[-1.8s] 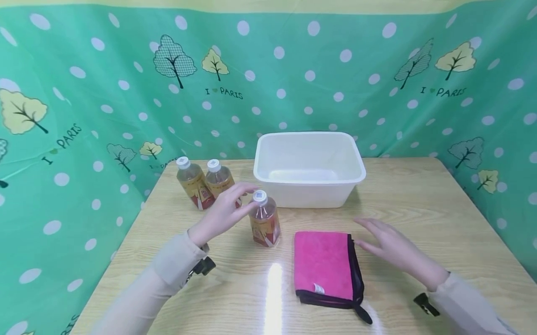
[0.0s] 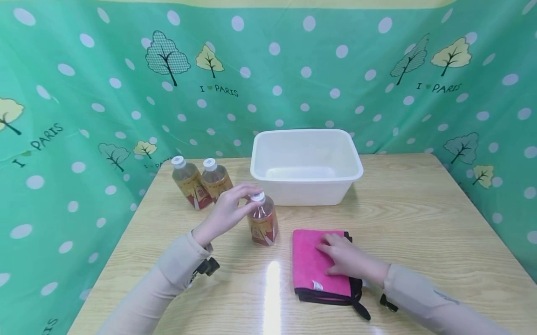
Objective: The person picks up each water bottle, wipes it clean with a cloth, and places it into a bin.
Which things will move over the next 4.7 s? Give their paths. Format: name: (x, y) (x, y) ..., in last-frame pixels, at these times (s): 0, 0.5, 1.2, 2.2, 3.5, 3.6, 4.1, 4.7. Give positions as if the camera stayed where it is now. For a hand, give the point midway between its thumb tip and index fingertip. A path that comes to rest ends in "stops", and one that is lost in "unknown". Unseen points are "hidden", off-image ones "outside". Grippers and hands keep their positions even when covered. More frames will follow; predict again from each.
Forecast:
pink cloth with black trim: (325, 265) (322, 262) (318, 252) (291, 229) (279, 229) (280, 230) (283, 238) (282, 231)
right hand: (318, 263) (319, 262) (320, 250) (296, 220) (281, 221) (281, 223) (282, 230) (282, 223)

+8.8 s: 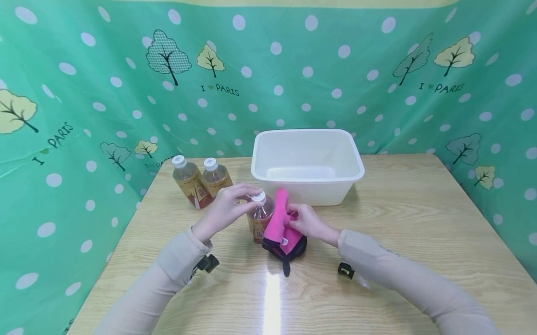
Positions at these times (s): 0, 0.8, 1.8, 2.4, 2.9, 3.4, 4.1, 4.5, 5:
pink cloth with black trim: (284, 231) (286, 237) (296, 238) (298, 235) (302, 234) (302, 234) (291, 229) (283, 226) (284, 231)
right hand: (282, 222) (284, 228) (295, 230) (298, 228) (301, 227) (302, 227) (291, 220) (285, 218) (284, 223)

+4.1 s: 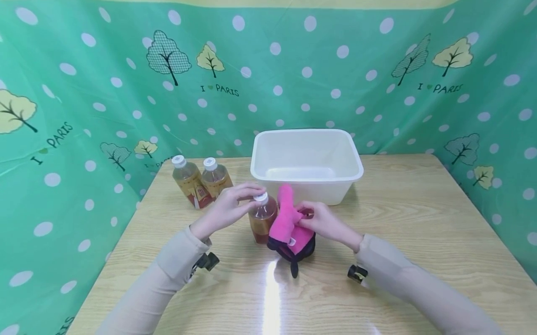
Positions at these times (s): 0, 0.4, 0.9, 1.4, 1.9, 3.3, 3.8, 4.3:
right hand: (291, 220) (284, 218) (283, 222) (284, 229) (284, 221) (281, 225) (283, 219) (283, 216)

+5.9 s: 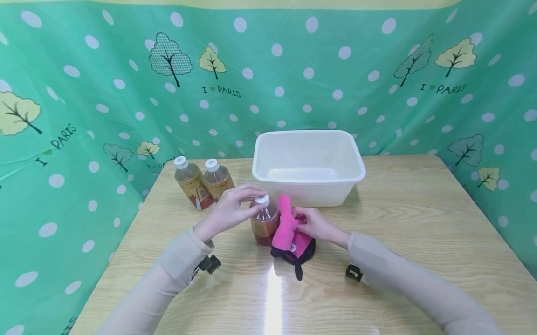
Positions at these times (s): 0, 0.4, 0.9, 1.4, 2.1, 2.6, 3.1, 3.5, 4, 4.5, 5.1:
pink cloth with black trim: (291, 235) (296, 234) (299, 234) (304, 231) (305, 231) (303, 231) (297, 228) (290, 226) (288, 228) (291, 238) (288, 227)
right hand: (289, 227) (296, 227) (301, 228) (306, 225) (307, 224) (305, 225) (300, 221) (292, 218) (289, 220) (285, 227) (290, 220)

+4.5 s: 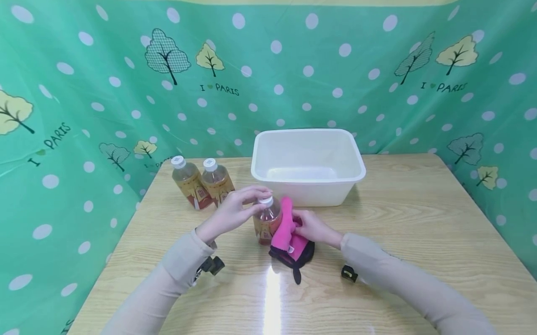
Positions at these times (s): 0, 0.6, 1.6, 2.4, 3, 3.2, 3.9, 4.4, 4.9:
pink cloth with black trim: (290, 238) (288, 228) (290, 239) (288, 227) (289, 231) (290, 237) (300, 233) (309, 231) (310, 231)
right hand: (285, 228) (289, 221) (284, 228) (288, 221) (285, 222) (285, 226) (300, 227) (311, 225) (313, 226)

